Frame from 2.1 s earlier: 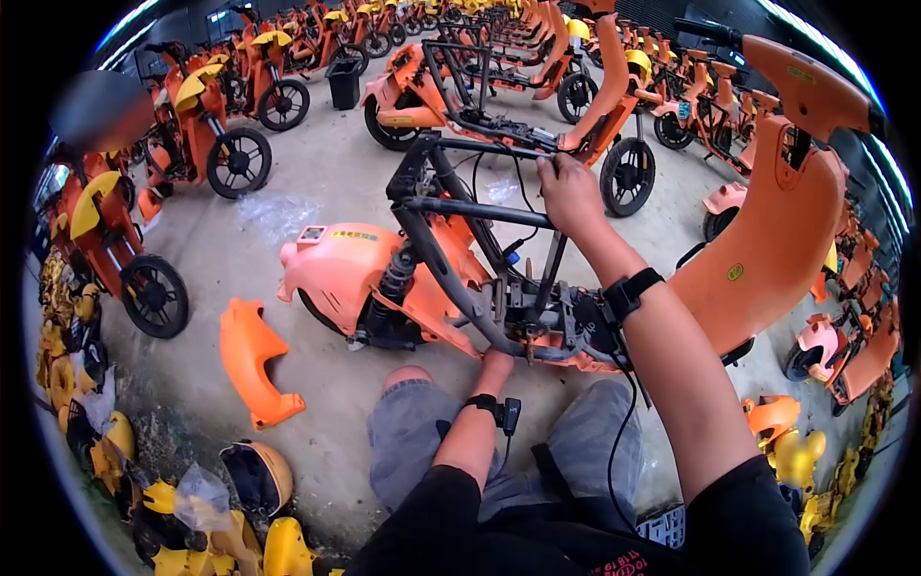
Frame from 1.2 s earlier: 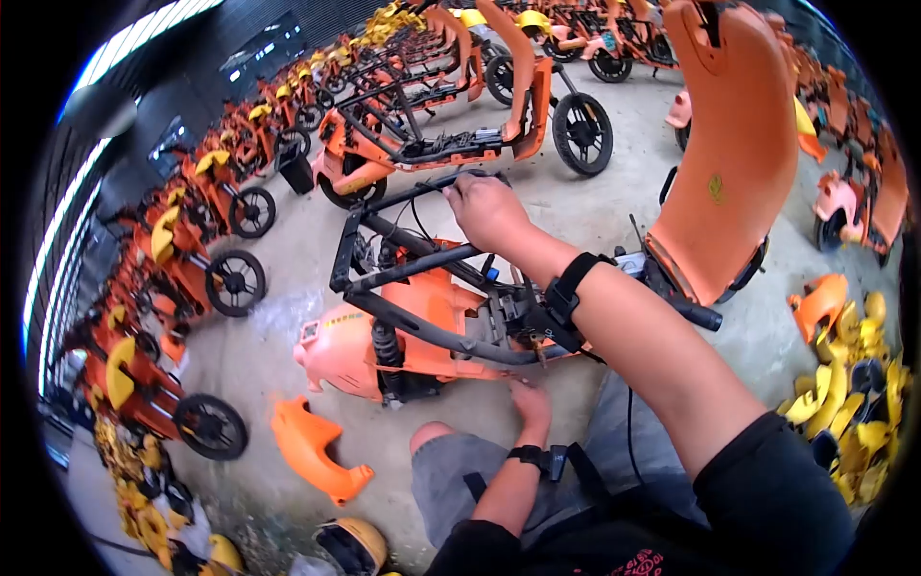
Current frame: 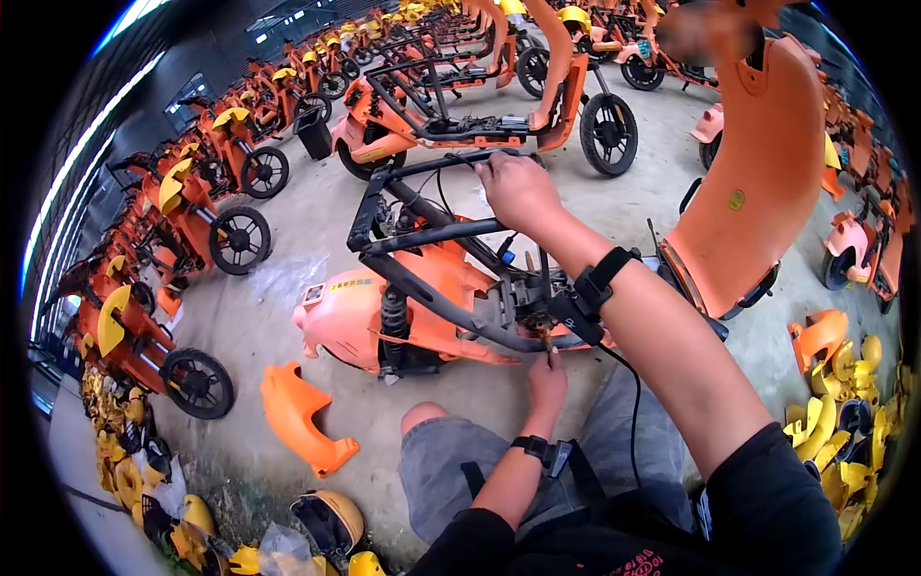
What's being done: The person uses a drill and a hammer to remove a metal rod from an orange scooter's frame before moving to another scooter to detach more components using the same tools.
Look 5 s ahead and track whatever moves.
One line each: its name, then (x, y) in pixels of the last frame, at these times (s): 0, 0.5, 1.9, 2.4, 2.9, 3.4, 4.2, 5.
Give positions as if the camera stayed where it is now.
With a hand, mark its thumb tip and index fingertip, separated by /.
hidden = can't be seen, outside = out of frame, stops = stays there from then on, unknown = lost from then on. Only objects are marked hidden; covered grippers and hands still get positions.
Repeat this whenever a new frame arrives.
metal hammer: hidden hidden (633, 322) (609, 338) (575, 408) (559, 400) stops
left hand: (554, 345)/(557, 356) (535, 354)/(551, 361) (432, 197)/(420, 206) (434, 195)/(423, 205) (440, 193)/(430, 211) (439, 195)/(426, 207) (438, 191)/(424, 206) (444, 189)/(431, 205)
right hand: (481, 163)/(496, 172) (500, 164)/(508, 169) (633, 320)/(628, 328) (600, 340)/(598, 350) (550, 398)/(560, 405) (553, 391)/(557, 396) (549, 396)/(552, 398) (558, 399)/(558, 396)

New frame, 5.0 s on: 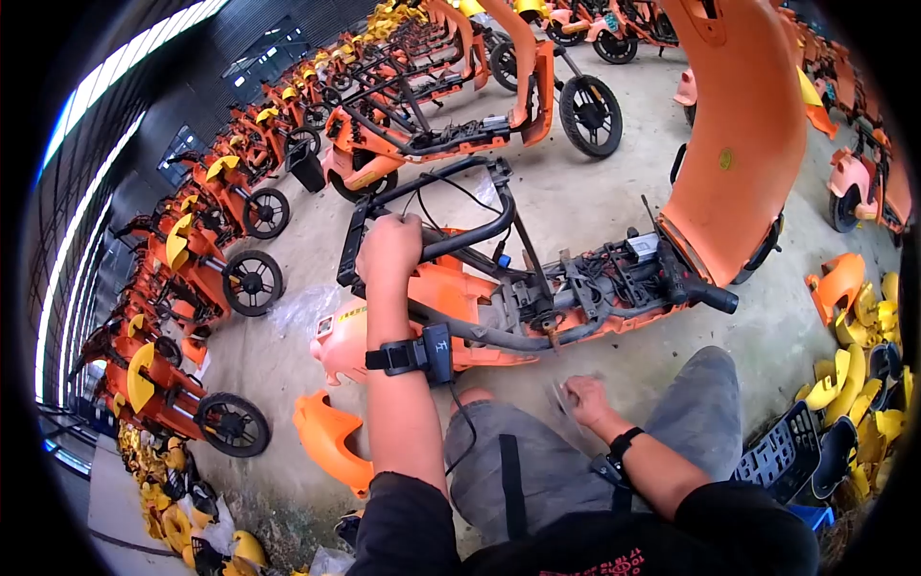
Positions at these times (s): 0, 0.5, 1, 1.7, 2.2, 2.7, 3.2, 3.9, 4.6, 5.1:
metal hammer: (570, 400) (573, 390) (580, 401) (597, 389) (604, 385) (615, 368) (606, 393) (614, 372) (590, 388) (602, 380)
right hand: (572, 393)/(572, 391) (570, 394)/(578, 395) (568, 390)/(574, 391) (583, 365)/(588, 378) (597, 357)/(598, 373) (607, 343)/(610, 355) (591, 370)/(595, 385) (605, 346)/(607, 358) (578, 379)/(586, 381) (584, 380)/(586, 376)

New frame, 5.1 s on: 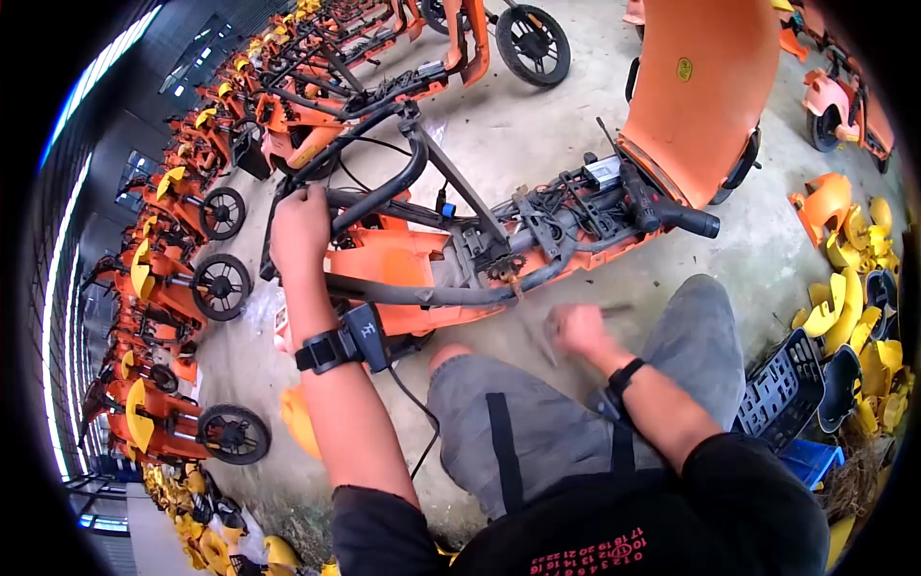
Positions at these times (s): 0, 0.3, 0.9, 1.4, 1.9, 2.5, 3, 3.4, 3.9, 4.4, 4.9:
metal hammer: (576, 325) (567, 332) (558, 343) (562, 314) (551, 348) (549, 354) (545, 359) (565, 332) (565, 328) (576, 324) (560, 341)
right hand: (555, 328)/(557, 323) (549, 334)/(551, 330) (539, 347)/(541, 344) (544, 320)/(546, 316) (538, 358)/(534, 351) (541, 365)/(538, 357) (532, 368)/(533, 363) (553, 331)/(552, 330) (548, 333)/(552, 329) (555, 343)/(553, 336) (548, 357)/(544, 352)

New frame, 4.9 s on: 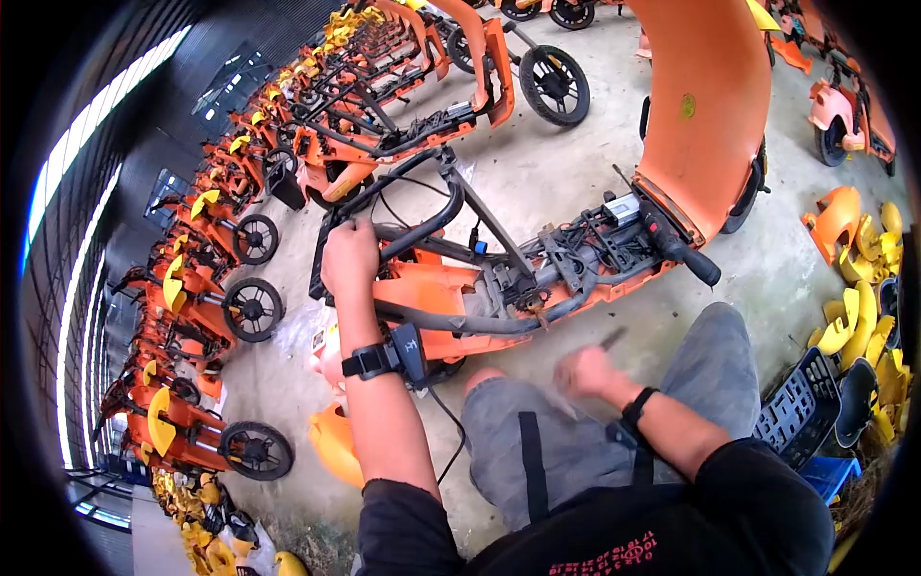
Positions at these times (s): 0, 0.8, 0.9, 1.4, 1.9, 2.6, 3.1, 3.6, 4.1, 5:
metal hammer: (581, 367) (597, 343) (584, 355) (591, 356) (590, 340) (590, 359) (603, 347) (608, 345) (605, 340) (574, 383)
right hand: (570, 383)/(567, 378) (583, 344)/(585, 337) (571, 359)/(571, 352) (577, 356)/(579, 352) (574, 341)/(574, 337) (578, 364)/(578, 359) (588, 347)/(590, 342) (592, 346)/(593, 341) (585, 339)/(588, 335) (563, 397)/(559, 389)

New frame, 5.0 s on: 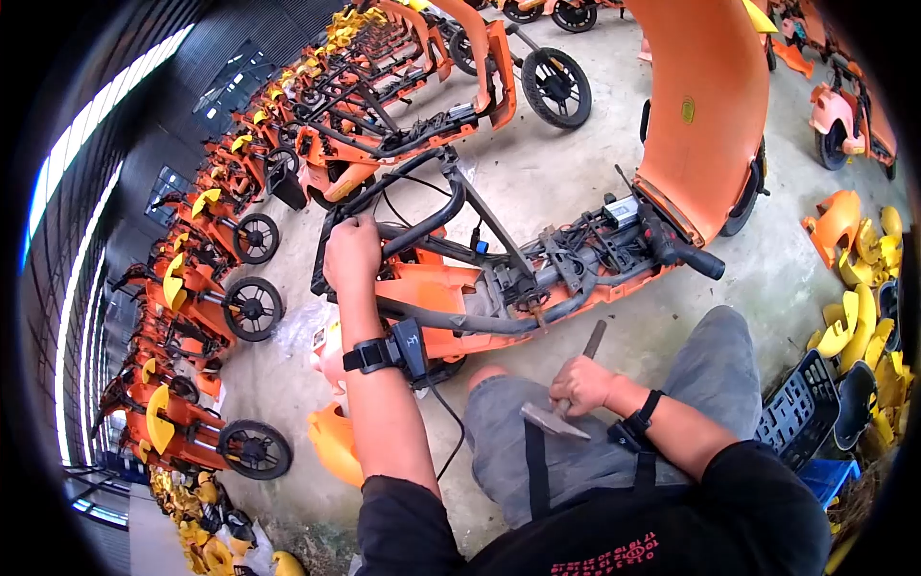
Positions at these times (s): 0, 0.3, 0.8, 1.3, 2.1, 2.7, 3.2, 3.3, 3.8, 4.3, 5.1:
metal hammer: (574, 383) (605, 335) (592, 351) (584, 375) (604, 375) (622, 394) (612, 403) (610, 402) (616, 380) (490, 294) (500, 336)
left hand: (365, 212)/(362, 225) (363, 211)/(362, 222) (363, 211)/(363, 224) (364, 213)/(363, 223) (358, 217)/(361, 230) (408, 217)/(384, 260) (408, 261)/(388, 257) (406, 260)/(389, 257) (403, 262)/(401, 262) (399, 263)/(404, 267) (414, 267)/(402, 270)
right hand: (563, 397)/(559, 390) (590, 333)/(595, 331) (577, 364)/(576, 357) (572, 384)/(573, 377) (585, 387)/(589, 378) (610, 398)/(609, 396) (620, 410)/(628, 408) (617, 410)/(628, 412) (625, 394)/(643, 403) (496, 315)/(475, 350) (511, 340)/(504, 339)

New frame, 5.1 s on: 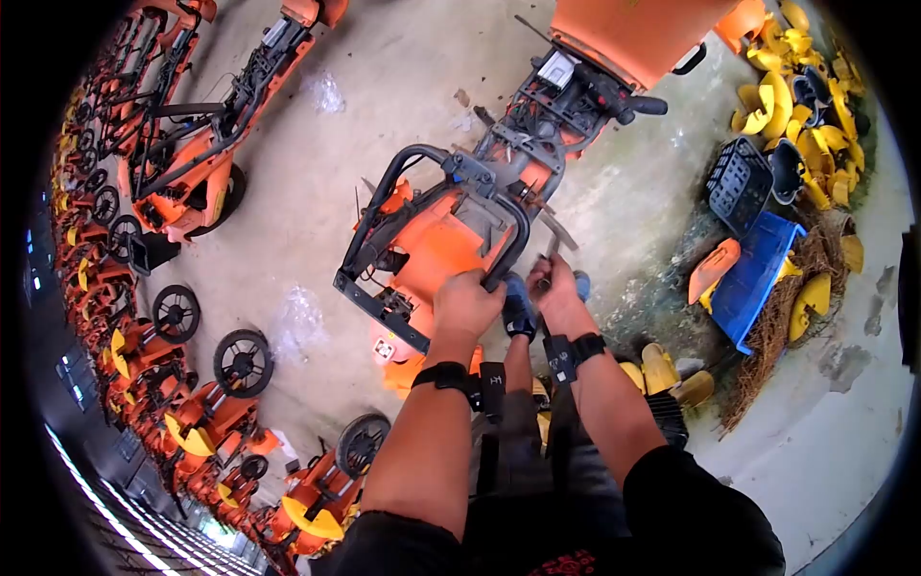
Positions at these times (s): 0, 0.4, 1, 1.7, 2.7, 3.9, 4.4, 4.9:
metal hammer: (550, 256) (645, 325) (644, 291) (639, 317) (567, 269) (653, 305) (594, 290) (570, 245)
right hand: (558, 254)/(557, 259) (649, 308)/(652, 309) (638, 283)/(637, 291) (637, 306)/(637, 310) (562, 270)/(563, 277) (645, 286)/(640, 288) (586, 292)/(585, 302) (555, 245)/(550, 252)

